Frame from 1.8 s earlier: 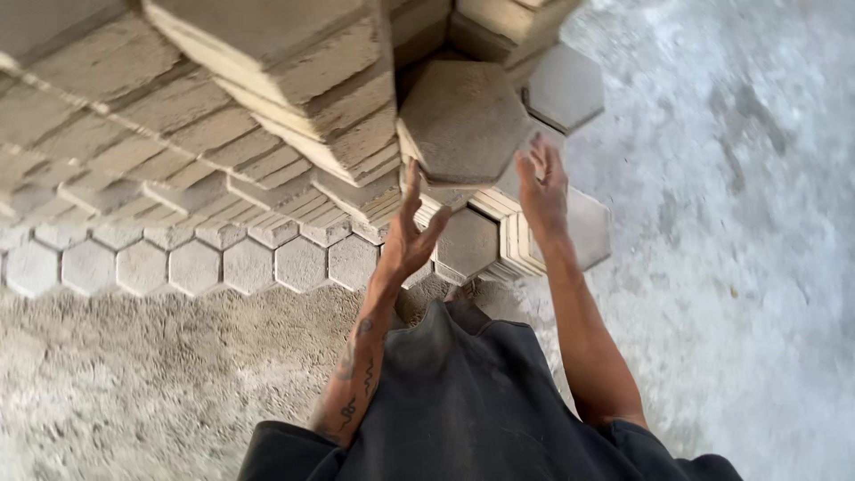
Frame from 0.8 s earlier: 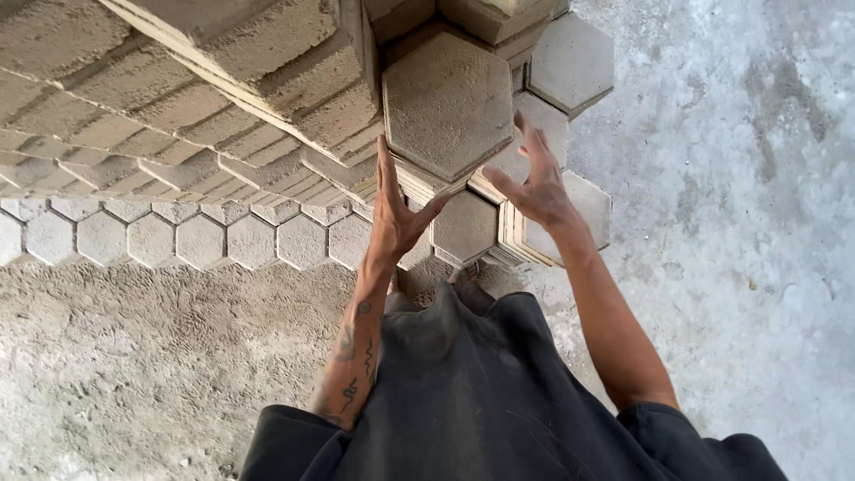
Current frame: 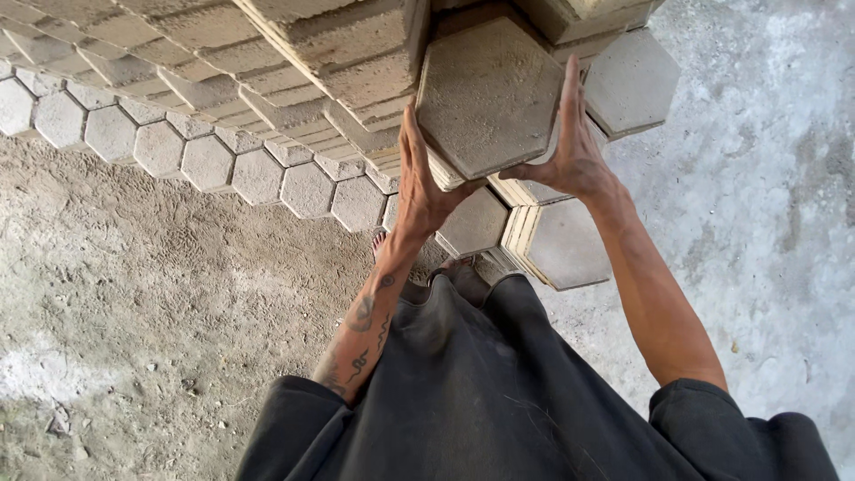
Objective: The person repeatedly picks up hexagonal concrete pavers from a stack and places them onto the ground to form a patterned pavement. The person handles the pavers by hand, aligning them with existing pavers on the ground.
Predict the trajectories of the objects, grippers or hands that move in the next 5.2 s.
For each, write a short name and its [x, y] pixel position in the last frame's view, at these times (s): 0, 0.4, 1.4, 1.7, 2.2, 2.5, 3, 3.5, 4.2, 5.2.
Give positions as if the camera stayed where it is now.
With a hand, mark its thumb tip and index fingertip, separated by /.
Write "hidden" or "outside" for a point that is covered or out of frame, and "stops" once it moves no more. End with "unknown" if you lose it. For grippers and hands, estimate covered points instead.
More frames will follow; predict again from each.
hexagonal concrete paver: [488, 98] [491, 100] [431, 245] [407, 292] [421, 268] [461, 241] [464, 237] [468, 232] [485, 215] [476, 220]
left hand: [490, 178]/[409, 108] [490, 182]/[406, 116] [396, 293]/[386, 214] [391, 301]/[376, 271] [406, 279]/[395, 245] [428, 262]/[434, 208] [434, 258]/[444, 204] [434, 250]/[434, 214] [453, 235]/[452, 197] [441, 175]/[437, 142]
right hand: [501, 178]/[575, 63] [512, 176]/[580, 56] [417, 292]/[481, 260] [409, 293]/[440, 304] [417, 278]/[447, 279] [440, 270]/[495, 262] [439, 271]/[495, 263] [445, 263]/[486, 263] [461, 247]/[498, 247] [535, 151]/[549, 138]

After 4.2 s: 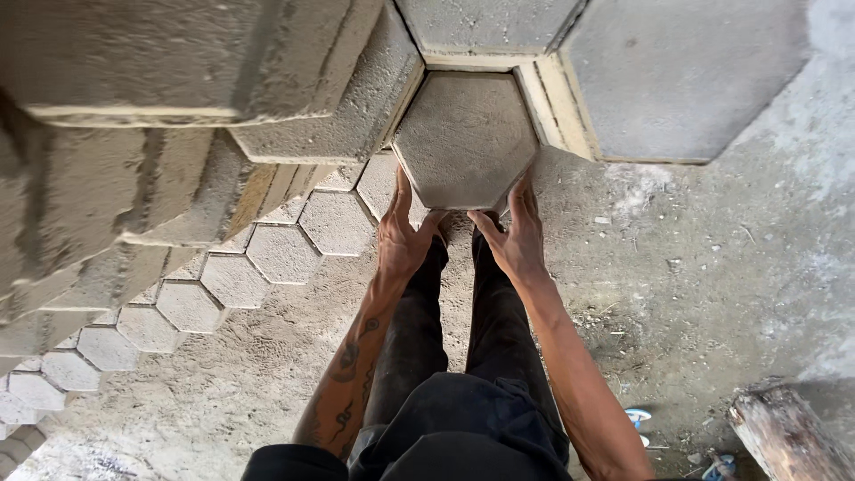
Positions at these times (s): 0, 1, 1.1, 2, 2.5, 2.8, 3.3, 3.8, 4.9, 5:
hexagonal concrete paver: [465, 140] [466, 123] stops
hexagonal concrete paver: hidden hidden hidden hidden hidden hidden [12, 91] [105, 156] [144, 143] [148, 157]
left hand: [446, 212]/[398, 164] [146, 464]/[126, 266] outside/[27, 243] outside/[7, 297] outside [246, 453]/outside [368, 270]/outside [358, 339]/[4, 311] [332, 342]/outside [329, 356]/outside

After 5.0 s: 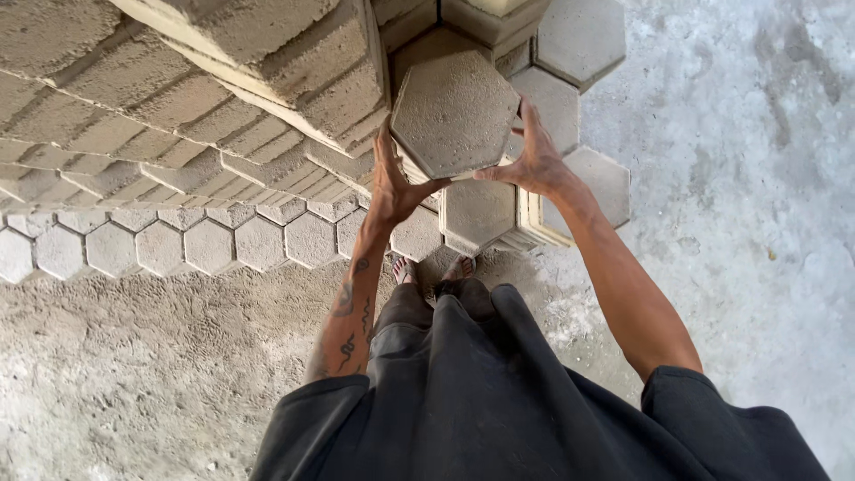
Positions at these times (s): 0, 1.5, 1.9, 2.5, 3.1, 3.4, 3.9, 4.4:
hexagonal concrete paver: [454, 115] [475, 232] [479, 224] [484, 215] [490, 199] [490, 197] [483, 205] [483, 205]
left hand: [453, 184]/[390, 117] [445, 258]/[444, 205] [443, 254]/[432, 219] [451, 243]/[440, 207] [457, 232]/[445, 195] [450, 230]/[444, 193] [446, 205]/[447, 182] [371, 204]/[391, 201]
right hand: [475, 181]/[515, 93] [462, 274]/[512, 246] [472, 263]/[514, 246] [472, 252]/[512, 238] [479, 237]/[518, 221] [482, 232]/[520, 216] [482, 239]/[507, 229] [457, 105]/[489, 90]

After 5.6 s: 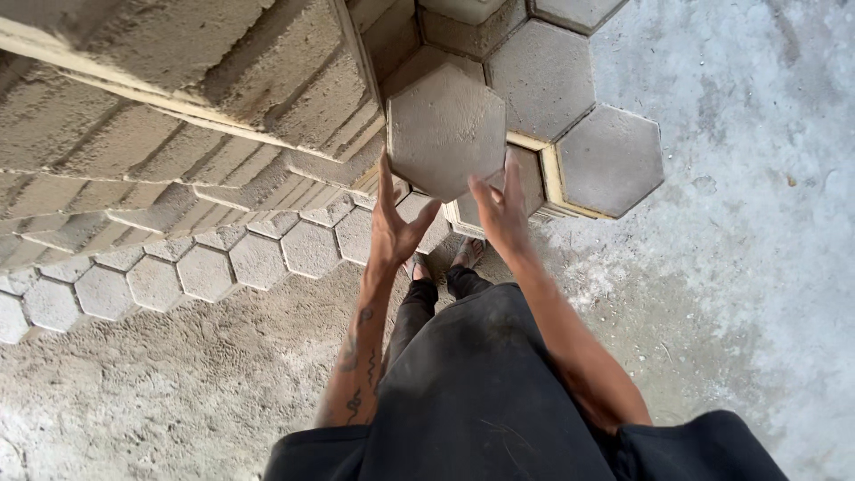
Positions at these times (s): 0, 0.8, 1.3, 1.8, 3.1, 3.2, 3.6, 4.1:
hexagonal concrete paver: [446, 132] [445, 133] [511, 213] [511, 220] [508, 190] stops
left hand: [441, 207]/[382, 151] [468, 197]/[389, 146] [493, 272]/[484, 216] [490, 261]/[459, 193] [478, 235]/[457, 195] [457, 226]/[436, 195] [310, 267]/[299, 231] [64, 277]/outside
right hand: [469, 175]/[506, 149] [478, 196]/[484, 90] [516, 278]/[567, 205] [499, 269]/[579, 232] [536, 250]/[568, 218] [536, 258]/[562, 240] [467, 242]/[475, 195] [188, 210]/outside

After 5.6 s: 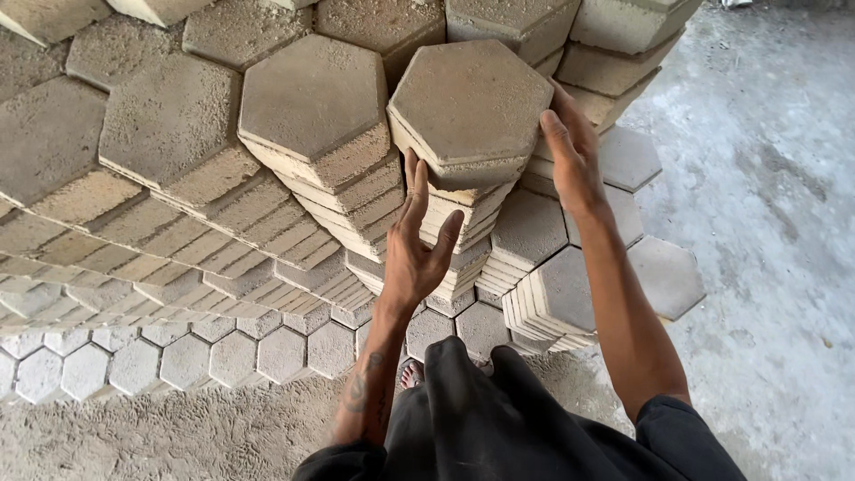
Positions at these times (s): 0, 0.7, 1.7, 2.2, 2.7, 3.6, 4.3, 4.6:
hexagonal concrete paver: [472, 100] [476, 128] [537, 235] [483, 365] [457, 383] [478, 316] [489, 305] [488, 305]
left hand: [460, 216]/[420, 158] [502, 224]/[390, 157] [520, 336]/[448, 219] [473, 384]/[464, 346] [450, 394]/[438, 378] [462, 343]/[447, 309] [472, 333]/[461, 303] [469, 337]/[458, 307]
right hand: [549, 117]/[539, 77] [532, 190]/[574, 95] [554, 334]/[629, 232] [483, 388]/[509, 368] [455, 399]/[471, 393] [466, 347]/[500, 334] [481, 340]/[504, 326] [483, 338]/[505, 322]

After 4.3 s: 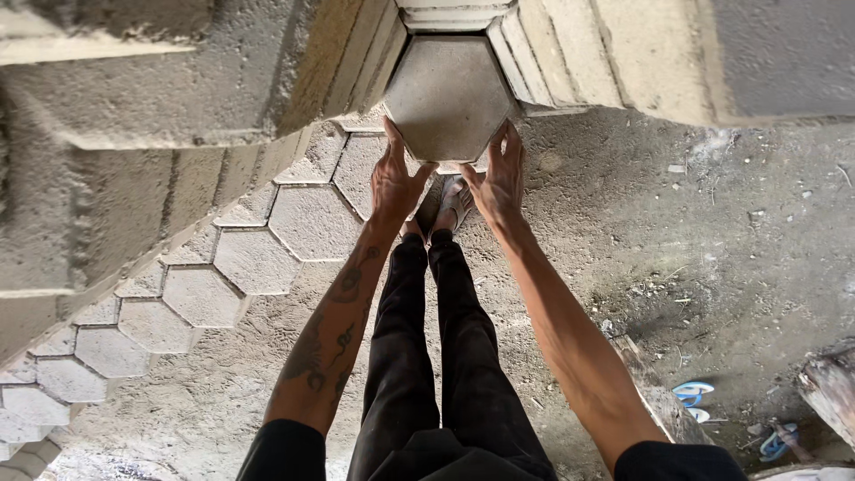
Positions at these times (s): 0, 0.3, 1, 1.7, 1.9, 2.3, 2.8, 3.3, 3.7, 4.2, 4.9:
hexagonal concrete paver: [449, 99] [446, 101] [439, 135] stops
left hand: [439, 166]/[389, 117] [436, 171]/[389, 125] [376, 321]/[373, 310] unknown
right hand: [460, 164]/[496, 120] [463, 165]/[496, 116] [476, 352]/[498, 288] unknown

